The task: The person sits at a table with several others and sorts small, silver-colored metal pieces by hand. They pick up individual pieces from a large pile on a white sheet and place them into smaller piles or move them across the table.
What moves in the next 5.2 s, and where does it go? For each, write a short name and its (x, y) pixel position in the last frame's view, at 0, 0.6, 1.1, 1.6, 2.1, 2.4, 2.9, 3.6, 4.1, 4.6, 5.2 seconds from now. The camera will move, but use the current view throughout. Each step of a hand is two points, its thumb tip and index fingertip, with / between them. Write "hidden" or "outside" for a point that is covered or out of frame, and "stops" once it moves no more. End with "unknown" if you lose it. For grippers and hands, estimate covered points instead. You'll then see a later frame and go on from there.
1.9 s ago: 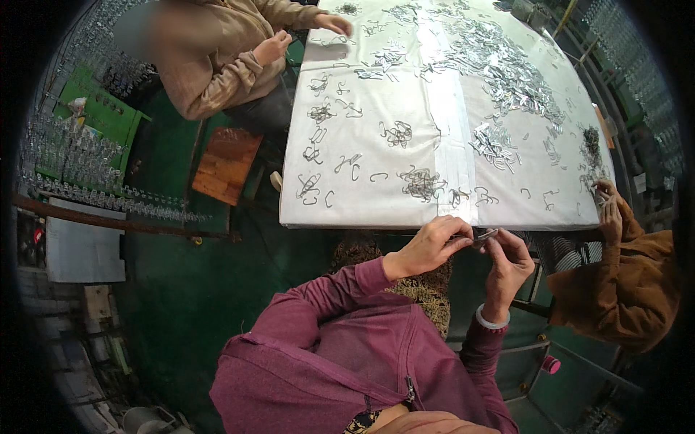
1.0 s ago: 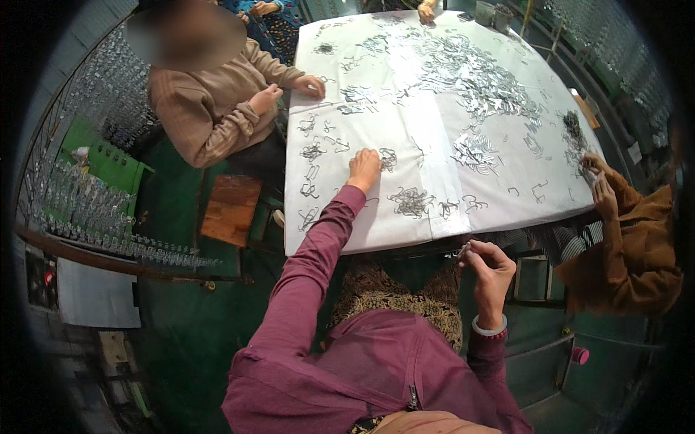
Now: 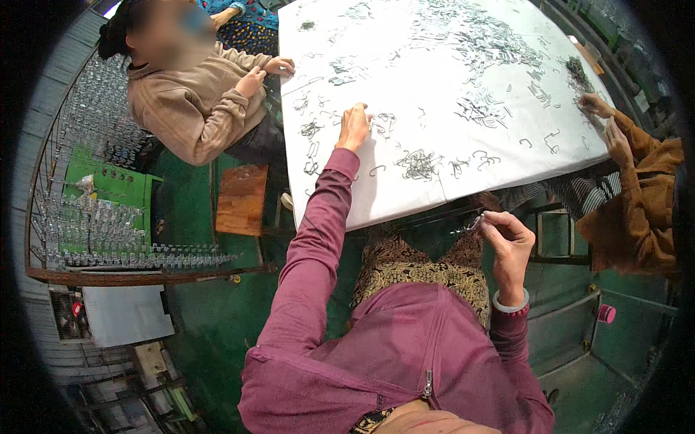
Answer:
chain of linked metal pieces and hooks: (471, 226) (471, 224) (469, 222) (473, 212) (477, 211) (475, 208) (477, 196) (471, 198) (476, 205) (471, 220) (479, 203)
small wire hook: hidden (358, 112) (467, 201) hidden hidden hidden hidden hidden hidden hidden hidden
flat silver metal piece: hidden hidden hidden hidden (505, 113) (492, 130) (485, 187) hidden hidden hidden hidden
left hand: (369, 117)/(366, 106) (358, 118)/(356, 117) (459, 208)/(463, 204) (470, 211)/(473, 205) (470, 212)/(475, 208) (468, 212)/(472, 206) (473, 198)/(470, 191) (415, 152)/(409, 136) (358, 130)/(358, 128) (442, 164)/(443, 161) (473, 209)/(475, 201)
right hand: (484, 224)/(484, 217) (485, 222)/(484, 215) (476, 222)/(476, 214) (478, 218)/(479, 207) (507, 120)/(507, 116) (498, 137)/(494, 127) (491, 189)/(491, 173) (484, 195)/(484, 183) (490, 198)/(490, 189) (489, 210)/(488, 201) (509, 200)/(511, 186)

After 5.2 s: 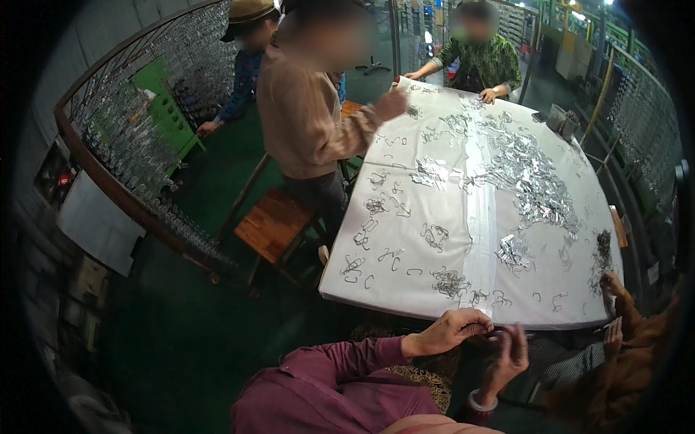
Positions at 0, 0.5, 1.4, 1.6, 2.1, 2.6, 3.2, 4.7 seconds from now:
chain of linked metal pieces and hooks: (489, 330) (480, 341) (490, 323) (488, 325) (472, 330) (483, 333) (478, 331) (483, 340)
left hand: (482, 333)/(486, 327) (470, 341)/(476, 337) (482, 328)/(484, 321) (482, 329)/(485, 321) (451, 285)/(451, 276) (432, 244)/(432, 243) (430, 220)/(430, 219) (476, 344)/(483, 341)
right hand: (510, 335)/(516, 325) (540, 269)/(540, 263) (505, 315)/(511, 304) (499, 324)/(507, 313) (493, 329)/(499, 320) (494, 331)/(497, 324) (497, 331)/(501, 324) (518, 276)/(517, 272)

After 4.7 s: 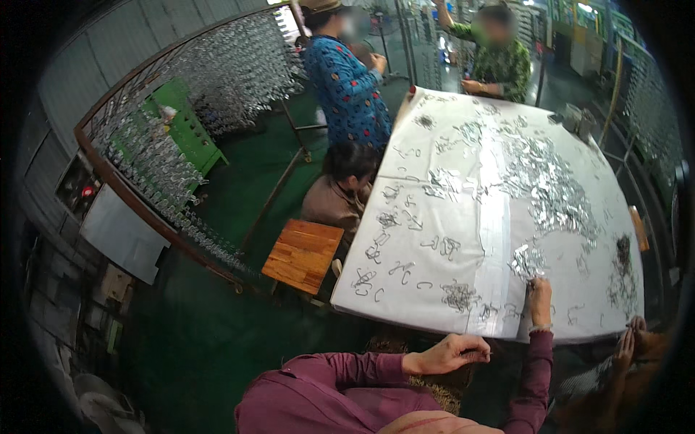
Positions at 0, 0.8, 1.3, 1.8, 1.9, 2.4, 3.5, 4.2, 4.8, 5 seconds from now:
chain of linked metal pieces and hooks: (488, 356) (495, 342) (479, 343) (479, 345) (496, 346) (487, 343) (500, 345) (478, 343) (477, 350) (473, 353)
small wire hook: hidden hidden (433, 242) (483, 317) (499, 340) hidden hidden hidden hidden hidden
left hand: (481, 360)/(487, 356) (488, 346)/(489, 339) (429, 243)/(428, 241) (480, 314)/(482, 314) (489, 347)/(493, 342) (481, 343)/(486, 339) (492, 348)/(494, 344) (450, 250)/(442, 255) (431, 237)/(430, 236) (456, 262)/(458, 258)
right hand: (534, 289)/(533, 284) (508, 343)/(523, 322) (496, 343)/(500, 335) (500, 347)/(503, 338) (500, 348)/(503, 340) (491, 351)/(498, 341) (512, 340)/(518, 327) (494, 347)/(501, 339) (497, 354)/(502, 347) (494, 356)/(499, 348)

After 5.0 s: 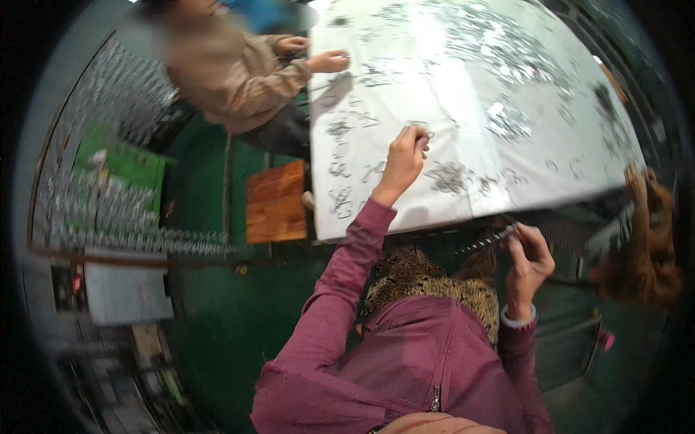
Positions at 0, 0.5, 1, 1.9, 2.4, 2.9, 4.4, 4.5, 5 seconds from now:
chain of linked metal pieces and hooks: (489, 240) (497, 233) (495, 224) (507, 242) (513, 214) (512, 212) (511, 218) (505, 220) (500, 226)
small wire hook: (421, 127) (493, 213) hidden hidden hidden hidden hidden hidden hidden
left hand: (428, 144)/(428, 139) (488, 222)/(489, 220) (492, 221)/(493, 219) (500, 244)/(501, 239) (507, 218)/(504, 211) (505, 216)/(503, 211) (503, 215)/(505, 207) (498, 219)/(498, 210) (491, 227)/(494, 222)
right hand: (513, 237)/(516, 227) (506, 235)/(510, 225) (496, 233)/(500, 220) (534, 142)/(534, 135) (524, 210)/(524, 199) (523, 210)/(526, 200) (514, 220)/(517, 209) (507, 226)/(510, 217) (531, 151)/(529, 139)

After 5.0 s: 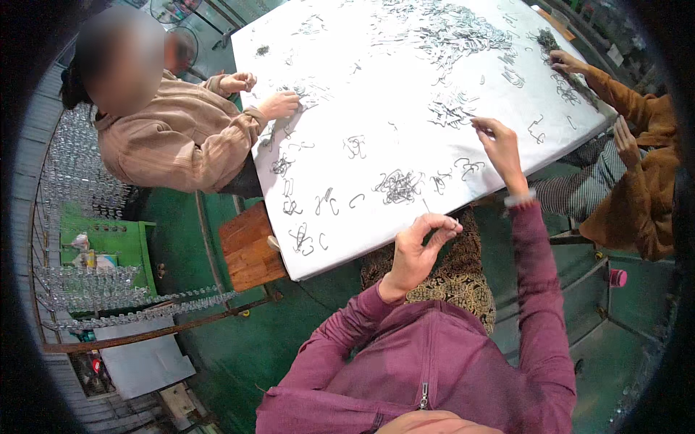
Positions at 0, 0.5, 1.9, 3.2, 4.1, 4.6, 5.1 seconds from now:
chain of linked metal pieces and hooks: (457, 228) (463, 227) (440, 233) (465, 222) (457, 232) (462, 215) (458, 219)
flat silver metal piece: hidden hidden hidden hidden (458, 144) (463, 201) hidden
left hand: (449, 231)/(450, 227) (452, 231)/(453, 224) (338, 138)/(338, 134) (459, 225)/(459, 220) (445, 210)/(444, 202) (455, 218)/(453, 209) (356, 155)/(354, 153)
right hand: (480, 130)/(474, 118) (466, 156)/(462, 122) (458, 223)/(456, 216) (496, 199)/(495, 187) (467, 153)/(456, 141) (473, 205)/(470, 190) (480, 208)/(478, 198)

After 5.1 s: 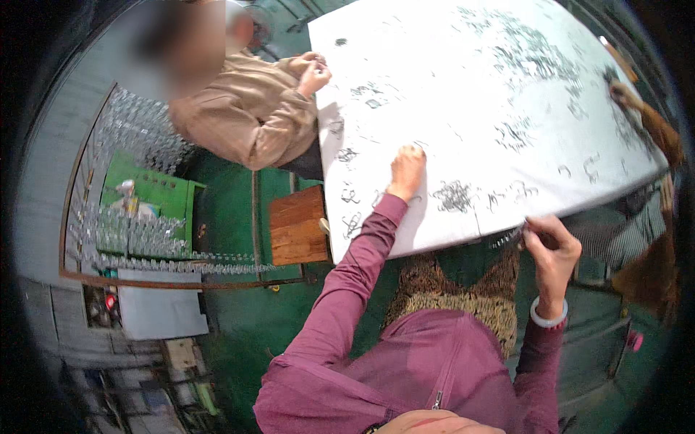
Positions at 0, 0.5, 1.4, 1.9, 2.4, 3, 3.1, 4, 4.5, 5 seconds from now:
chain of linked metal pieces and hooks: (506, 238) (500, 252) (497, 241) (516, 246) (512, 234) (522, 238) (521, 236) (509, 245) (531, 263) (565, 274)
left hand: (422, 158)/(420, 156) (484, 189)/(484, 183) (500, 221)/(501, 215) (504, 241)/(508, 237) (509, 234)/(507, 224) (515, 244)/(513, 237) (507, 237)/(508, 225) (489, 186)/(491, 178) (570, 230)/(574, 220) (613, 231)/(617, 225)
right hand: (528, 232)/(528, 222) (533, 231)/(534, 219) (578, 170)/(580, 151) (537, 137)/(535, 135) (533, 206)/(535, 178) (541, 229)/(547, 211) (536, 234)/(539, 220) (540, 226)/(542, 207) (579, 229)/(584, 209) (610, 239)/(617, 227)

